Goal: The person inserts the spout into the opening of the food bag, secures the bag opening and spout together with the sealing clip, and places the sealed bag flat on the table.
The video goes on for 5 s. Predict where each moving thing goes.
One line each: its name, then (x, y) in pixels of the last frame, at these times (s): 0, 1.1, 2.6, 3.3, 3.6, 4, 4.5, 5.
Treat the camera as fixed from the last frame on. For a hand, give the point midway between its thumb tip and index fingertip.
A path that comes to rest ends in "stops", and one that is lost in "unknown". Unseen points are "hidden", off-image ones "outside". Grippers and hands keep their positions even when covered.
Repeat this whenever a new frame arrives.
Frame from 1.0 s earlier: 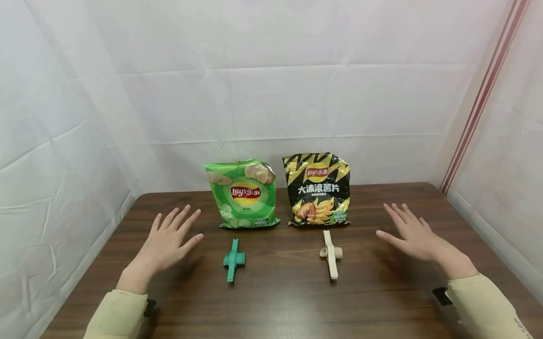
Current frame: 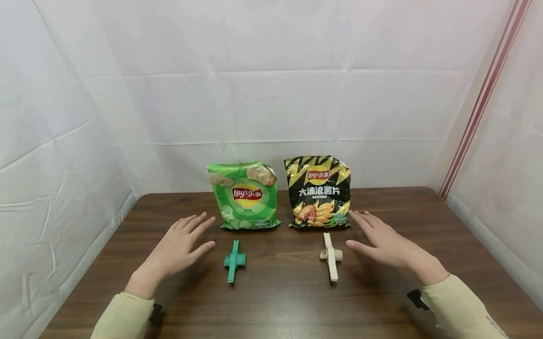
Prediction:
left hand: (212, 227) (220, 229) (226, 227) (227, 227) (226, 226) (224, 225) stops
right hand: (340, 223) (302, 226) (256, 235) (241, 247) (239, 250) (238, 255) stops

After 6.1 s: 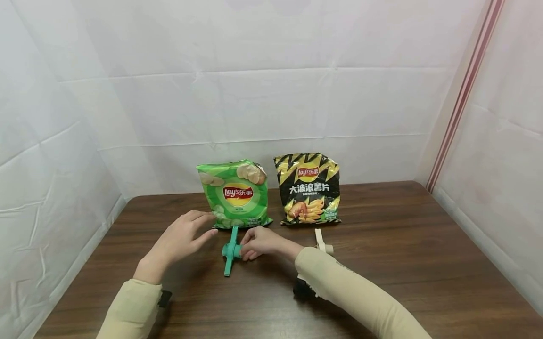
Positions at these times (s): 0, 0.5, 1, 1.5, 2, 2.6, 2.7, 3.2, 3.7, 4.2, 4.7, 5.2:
green sealing clip: (231, 251) (232, 249) (235, 246) (238, 242) (241, 240) (240, 241) (240, 241) (237, 238) (231, 235) (230, 237) stops
green capped spout: (236, 250) (236, 248) (238, 243) (241, 237) (243, 234) (242, 233) (242, 233) (238, 232) stops
left hand: (214, 222) (216, 222) (215, 221) (221, 223) (224, 228) (222, 236) (221, 236) (217, 235) (212, 234) (211, 236) (208, 233) (205, 235)
right hand: (237, 246) (238, 241) (239, 236) (241, 231) (241, 228) (238, 229) (237, 229) (236, 222) (232, 224) (229, 228) stops

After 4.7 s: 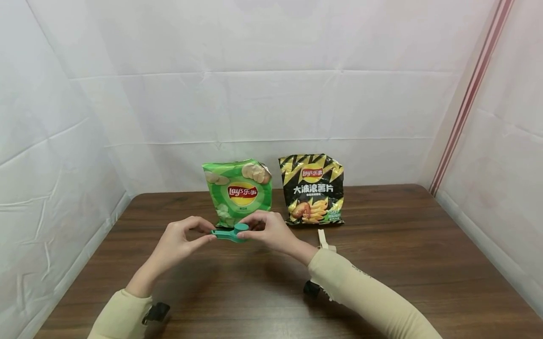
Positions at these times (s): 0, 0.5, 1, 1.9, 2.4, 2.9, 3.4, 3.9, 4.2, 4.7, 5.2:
green sealing clip: (237, 237) (235, 239) (233, 236) (234, 239) (235, 241) (233, 246) (235, 249) (239, 252) (238, 253) (238, 256) (237, 262)
left hand: (213, 232) (210, 233) (207, 233) (211, 241) (212, 243) (210, 244) (210, 246) (214, 246) (212, 249) (211, 251) (210, 259)

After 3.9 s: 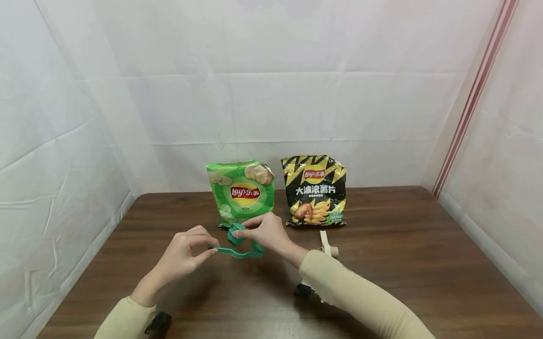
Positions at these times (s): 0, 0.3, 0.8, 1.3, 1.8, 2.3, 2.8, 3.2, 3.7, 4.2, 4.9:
green sealing clip: (241, 251) (240, 253) (240, 256) (239, 262) (241, 264) stops
green capped spout: (237, 233) (238, 233) (242, 230) (246, 228) (249, 226) (252, 223) (254, 223) (254, 222) (256, 220) (262, 217) (269, 210)
left hand: (217, 245) (215, 249) (213, 251) (212, 258) (214, 264) (214, 267) (213, 266) (212, 266) (214, 252) (213, 225) (204, 188)
right hand: (234, 227) (236, 227) (241, 224) (244, 223) (247, 221) (251, 218) (252, 218) (252, 217) (255, 214) (260, 210) (266, 205)

